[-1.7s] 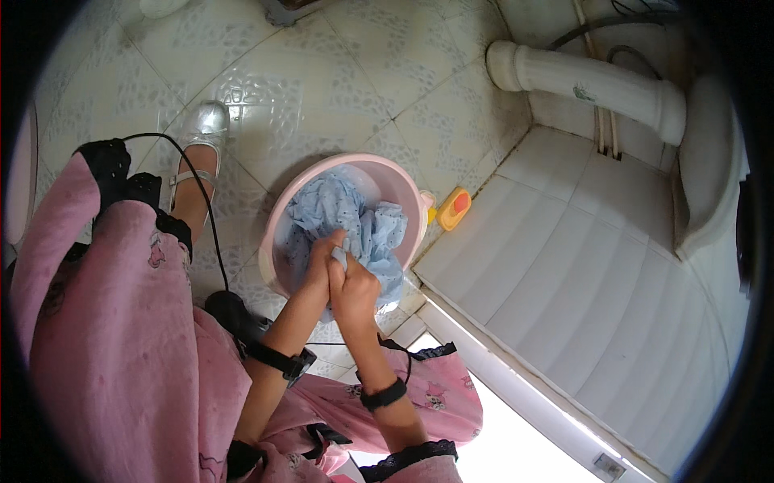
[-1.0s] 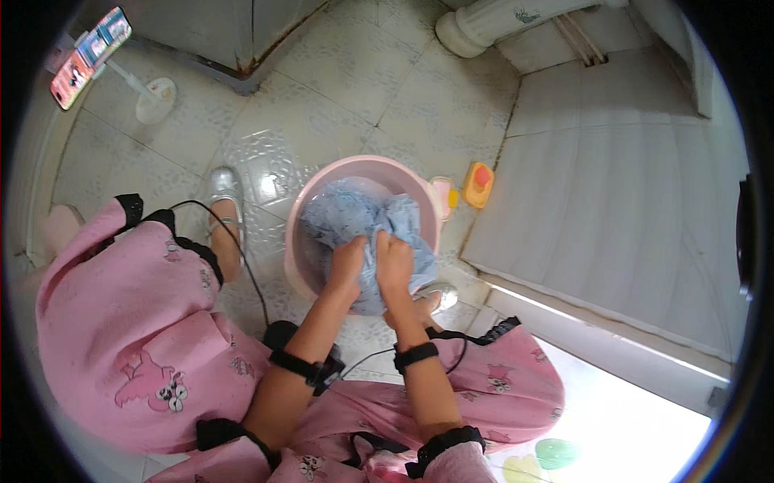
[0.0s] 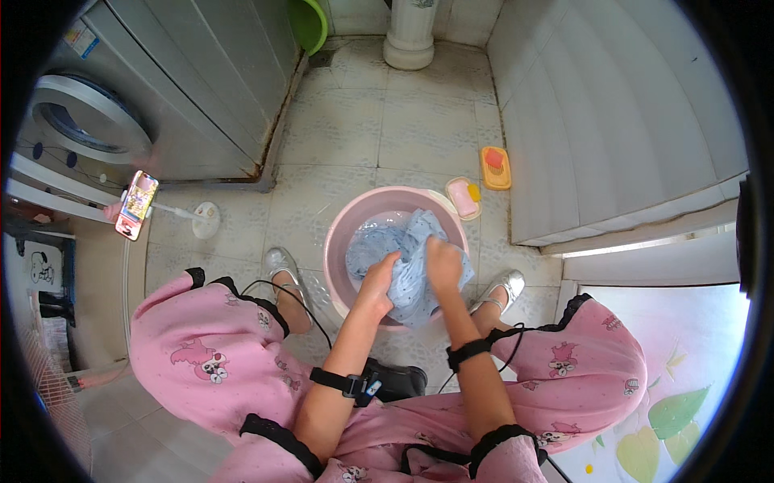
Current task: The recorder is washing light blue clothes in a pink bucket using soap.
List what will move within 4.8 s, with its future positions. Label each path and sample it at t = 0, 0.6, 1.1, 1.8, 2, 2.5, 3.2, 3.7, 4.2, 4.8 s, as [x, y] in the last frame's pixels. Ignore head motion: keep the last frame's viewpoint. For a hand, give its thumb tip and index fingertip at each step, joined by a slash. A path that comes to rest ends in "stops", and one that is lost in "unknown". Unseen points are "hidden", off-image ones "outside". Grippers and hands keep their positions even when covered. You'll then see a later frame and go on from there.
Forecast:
light blue dotted garment: [404, 258] [393, 253] [388, 258] [373, 259] [378, 259] [374, 262] [391, 272] [392, 266] [391, 249] [403, 258]
left hand: [392, 250]/[402, 253] [416, 281]/[390, 229] [396, 268]/[395, 261] [407, 277]/[406, 267] [406, 272]/[398, 269] [415, 283]/[401, 277] [369, 254]/[364, 249] [382, 271]/[371, 272] [325, 230]/[325, 227] [391, 258]/[392, 234]
right hand: [428, 241]/[429, 251] [413, 217]/[394, 225] [358, 259]/[356, 222] [413, 223]/[405, 236] [393, 229]/[400, 222] [408, 226]/[411, 247] [424, 230]/[426, 242] [398, 289]/[415, 264] [457, 228]/[461, 222] [385, 261]/[385, 231]

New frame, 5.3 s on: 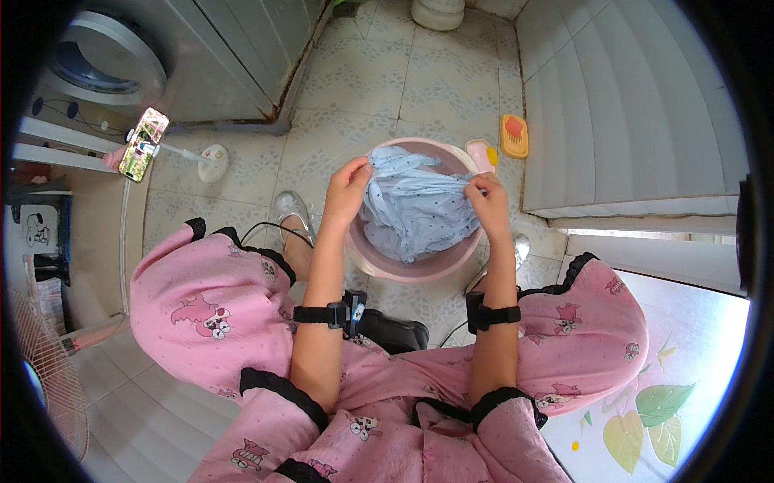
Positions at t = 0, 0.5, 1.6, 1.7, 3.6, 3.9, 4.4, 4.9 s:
light blue dotted garment: [414, 203] [420, 211] [417, 212] [416, 212] [427, 219] [426, 206] [442, 216] [403, 210]
left hand: [370, 169]/[370, 161] [382, 171]/[388, 169] [352, 169]/[364, 173] [350, 168]/[363, 169] [379, 212]/[389, 218] [374, 210]/[385, 213] [383, 203]/[396, 203] [334, 168]/[333, 157]
right hand: [467, 188]/[467, 185] [458, 205]/[467, 209] [472, 191]/[467, 187] [472, 187]/[465, 184] [383, 217]/[390, 234] [383, 211]/[390, 226] [397, 198]/[404, 211] [430, 198]/[435, 196]

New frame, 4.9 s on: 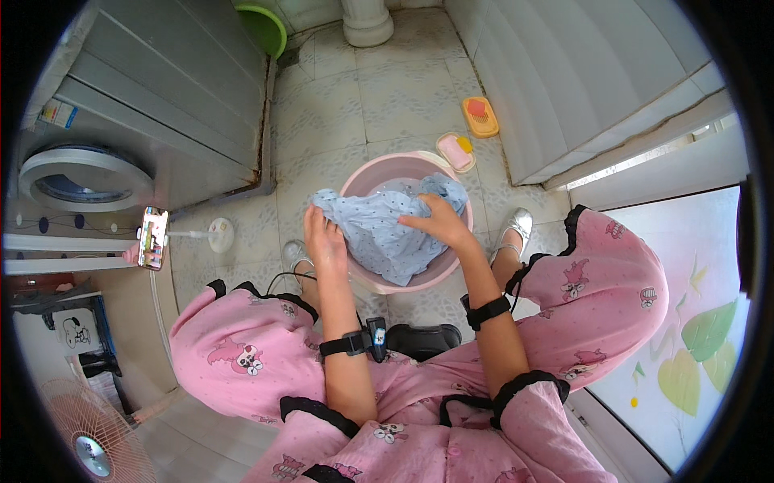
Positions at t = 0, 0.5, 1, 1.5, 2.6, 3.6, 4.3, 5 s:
light blue dotted garment: [389, 226] [423, 211] [416, 219] [417, 220] [401, 225] [397, 224] [407, 223] [410, 209]
left hand: [318, 209]/[316, 200] [415, 236]/[401, 202] [420, 225]/[411, 215] [425, 230]/[416, 220] [426, 228]/[421, 218] [429, 226]/[426, 218] [390, 227]/[384, 216] [372, 216]/[351, 202]
right hand: [408, 207]/[415, 203] [362, 220]/[369, 215] [406, 185]/[406, 187] [388, 218]/[396, 207] [433, 175]/[427, 161] [415, 189]/[419, 207] [414, 229]/[422, 212] [459, 170]/[464, 160]

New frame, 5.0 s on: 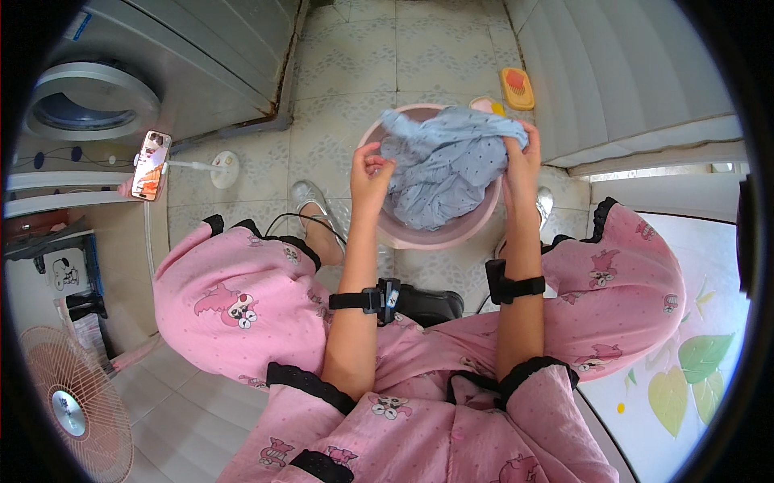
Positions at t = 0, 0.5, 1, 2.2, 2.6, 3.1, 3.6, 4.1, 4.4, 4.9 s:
light blue dotted garment: [443, 163] [436, 160] [431, 170] [419, 177] [419, 184] [422, 183] [448, 149] [422, 165] [420, 173] [437, 168]
left hand: [399, 163]/[377, 146] [472, 210]/[448, 144] [448, 182]/[434, 165] [462, 188]/[451, 167] [455, 176]/[439, 157] [405, 159]/[391, 152] [392, 154]/[385, 151] [402, 153]/[415, 157] [406, 161]/[418, 161] [394, 148]/[405, 146]
right hand: [502, 132]/[508, 123] [476, 143]/[471, 158] [415, 160]/[440, 124] [441, 145]/[444, 171] [458, 129]/[455, 155] [450, 174]/[457, 160] [517, 123]/[518, 106] [431, 210]/[420, 203] [449, 159]/[453, 160] [491, 142]/[486, 144]

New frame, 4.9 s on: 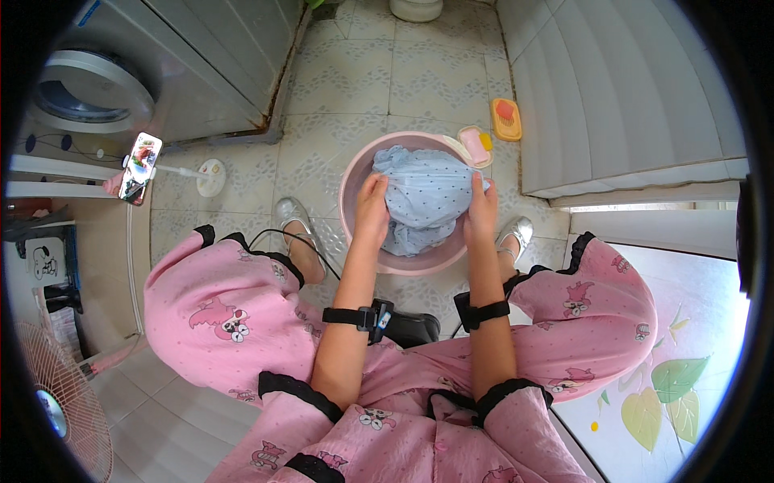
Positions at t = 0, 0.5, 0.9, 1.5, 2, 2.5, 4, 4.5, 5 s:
light blue dotted garment: [423, 196] [401, 185] [389, 190] [407, 192] [388, 199] [389, 199] [416, 192] stops
left hand: [384, 173]/[394, 172] [379, 174]/[393, 180] [401, 200]/[414, 200] [425, 200]/[439, 200] [410, 205]/[422, 202] [411, 207]/[422, 206] [379, 174]/[396, 179] [386, 180]/[403, 181] [402, 175]/[412, 183]
right hand: [477, 172]/[472, 174] [394, 197]/[407, 202] [415, 182]/[425, 197] [424, 190]/[439, 203] [403, 200]/[417, 211] [408, 201]/[423, 211] [403, 166]/[404, 184] [387, 201]/[389, 214] [423, 190]/[421, 206]

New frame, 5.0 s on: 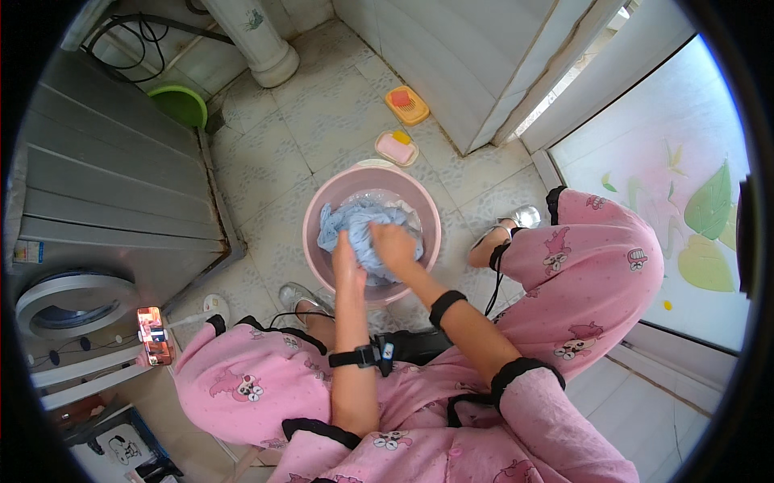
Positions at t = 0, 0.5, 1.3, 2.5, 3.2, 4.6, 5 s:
light blue dotted garment: [363, 235] [343, 229] [362, 235] [348, 236] [365, 238] [355, 244] [356, 243]
left hand: [342, 227]/[355, 226] [325, 239]/[315, 227] [379, 259]/[350, 200] [395, 236]/[390, 231] [353, 229]/[339, 218] [322, 245]/[324, 232] [317, 237]/[324, 222]
right hand: [368, 225]/[378, 238] [342, 259]/[344, 195] [377, 229]/[359, 211] [362, 197]/[379, 226] [381, 209]/[375, 203] [421, 194]/[417, 180] [379, 247]/[369, 222]

